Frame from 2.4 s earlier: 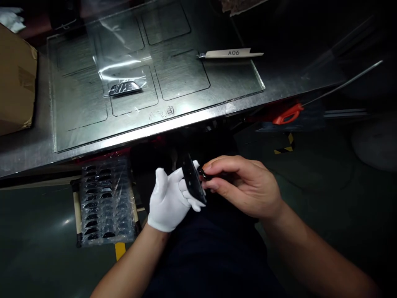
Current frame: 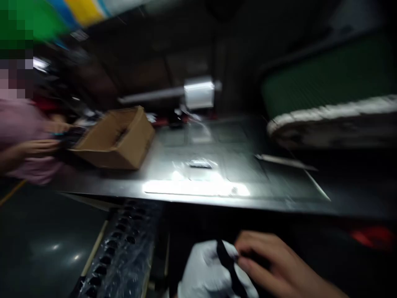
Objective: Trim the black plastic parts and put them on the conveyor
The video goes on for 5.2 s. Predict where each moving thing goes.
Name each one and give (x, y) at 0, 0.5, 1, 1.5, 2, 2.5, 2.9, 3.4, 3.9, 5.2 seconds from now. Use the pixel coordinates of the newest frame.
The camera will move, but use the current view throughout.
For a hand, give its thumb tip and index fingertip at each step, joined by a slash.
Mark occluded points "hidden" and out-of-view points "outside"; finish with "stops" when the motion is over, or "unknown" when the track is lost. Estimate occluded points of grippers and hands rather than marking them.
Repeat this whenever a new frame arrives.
glossy black plastic part: (230, 267) (150, 252) (208, 246) (220, 250) (239, 267) (242, 273) (243, 276) (244, 279) (239, 269) (243, 272)
beige utility knife: (287, 163) (287, 163) (286, 159) (251, 240) (247, 262) (250, 268) (252, 273) (254, 279) (254, 273) (254, 253)
left hand: (185, 225)/(202, 210) (129, 230)/(145, 215) (210, 244)/(209, 226) (215, 251)/(224, 232) (236, 267)/(243, 245) (240, 273)/(251, 256) (241, 275)/(253, 260) (242, 275)/(252, 262) (233, 266)/(247, 252) (245, 269)/(249, 257)
right hand: (239, 251)/(233, 252) (102, 132)/(98, 114) (287, 164)/(279, 155) (264, 252)/(243, 224) (254, 269)/(241, 267) (256, 275)/(246, 274) (258, 281)/(248, 278) (260, 292)/(249, 289) (260, 282)/(245, 277) (265, 255)/(253, 247)

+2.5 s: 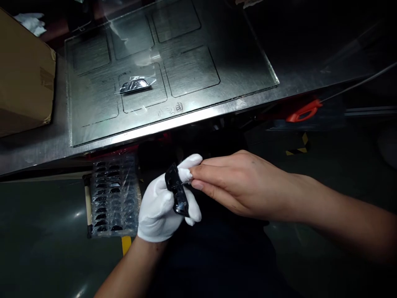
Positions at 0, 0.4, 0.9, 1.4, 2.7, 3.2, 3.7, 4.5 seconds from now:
glossy black plastic part: (177, 190) (179, 192) (182, 194) (175, 188) (186, 188) (160, 174) (160, 177) (152, 183)
beige utility knife: (192, 181) (194, 185) (197, 190) (195, 185) (197, 167) (195, 177) (191, 176) (203, 148)
left hand: (172, 191)/(190, 171) (175, 192)/(193, 174) (178, 192)/(193, 176) (169, 187)/(187, 168) (187, 185)/(196, 172) (159, 174)/(161, 159) (163, 178)/(161, 163) (159, 187)/(153, 168)
right hand: (195, 186)/(190, 188) (199, 189)/(193, 190) (201, 197)/(194, 197) (199, 190)/(189, 191) (206, 165)/(200, 162) (206, 179)/(202, 176) (204, 176)/(197, 172) (215, 151)/(200, 144)

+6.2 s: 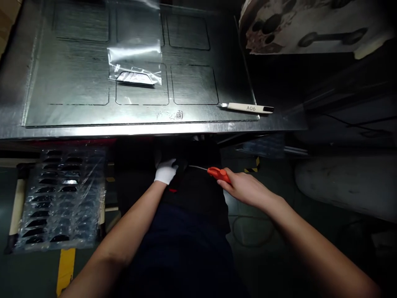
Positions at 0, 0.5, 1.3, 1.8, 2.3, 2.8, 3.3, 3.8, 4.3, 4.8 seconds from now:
glossy black plastic part: (176, 164) (170, 161) (165, 168) (182, 176) (220, 165) (212, 130) (133, 57) stops
beige utility knife: (247, 108) (247, 108) (247, 108) (247, 108) (247, 108) (247, 108) (237, 102) (229, 98) (230, 85) (141, 78)
red air blow gun: (220, 175) (227, 180) (271, 144) stops
left hand: (176, 159)/(176, 158) (172, 155)/(171, 154) (167, 169)/(167, 153) (191, 186)/(187, 164) (165, 170)/(171, 162) (140, 155)/(151, 146) (144, 96)/(148, 80) (127, 81)/(131, 67) (96, 53)/(104, 46) (115, 67)/(118, 59)
right hand: (220, 180)/(226, 179) (224, 186)/(221, 182) (232, 149)/(228, 150) (193, 190)/(193, 194) (229, 169)/(227, 185) (215, 127)/(212, 142) (140, 52)/(151, 58) (208, 73)/(204, 72) (230, 69)/(224, 62) (139, 53)/(127, 57)

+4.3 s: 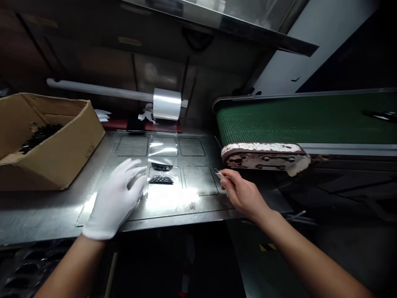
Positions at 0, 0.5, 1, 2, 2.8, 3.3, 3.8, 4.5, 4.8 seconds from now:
glossy black plastic part: (162, 166) (162, 166) (162, 166) (162, 166) (162, 166) (162, 166) (162, 166) (171, 167) (170, 193)
film-wrapped black plastic part: (161, 180) (161, 180) (164, 180) outside hidden hidden hidden hidden hidden
beige utility knife: (221, 176) (158, 168) (205, 179) hidden hidden hidden (216, 182) stops
left hand: (146, 178)/(149, 171) (148, 173)/(149, 166) (162, 178)/(168, 177) outside unknown
right hand: (220, 181)/(216, 175) (165, 168)/(157, 168) (211, 182)/(207, 172) outside outside outside/(162, 290) (176, 278)/(172, 281) (182, 268)/(177, 272) (182, 268)/(176, 272)

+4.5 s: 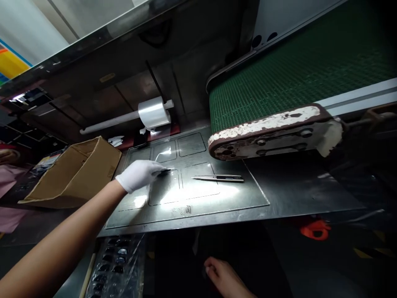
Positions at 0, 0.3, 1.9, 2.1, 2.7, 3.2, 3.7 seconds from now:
glossy black plastic part: (164, 172) (161, 198) stops
left hand: (162, 169)/(167, 168) (149, 162)/(158, 159) unknown
right hand: (208, 267)/(204, 270) (208, 266)/(204, 269) outside unknown

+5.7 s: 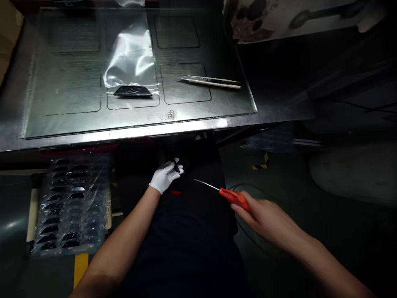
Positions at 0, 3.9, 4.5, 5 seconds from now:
red air blow gun: (236, 199) (273, 137) stops
glossy black plastic part: hidden (241, 130) (169, 192) (181, 197)
right hand: (239, 206)/(242, 206) (297, 94)/(263, 120) (176, 183)/(190, 195) (187, 190)/(199, 195)

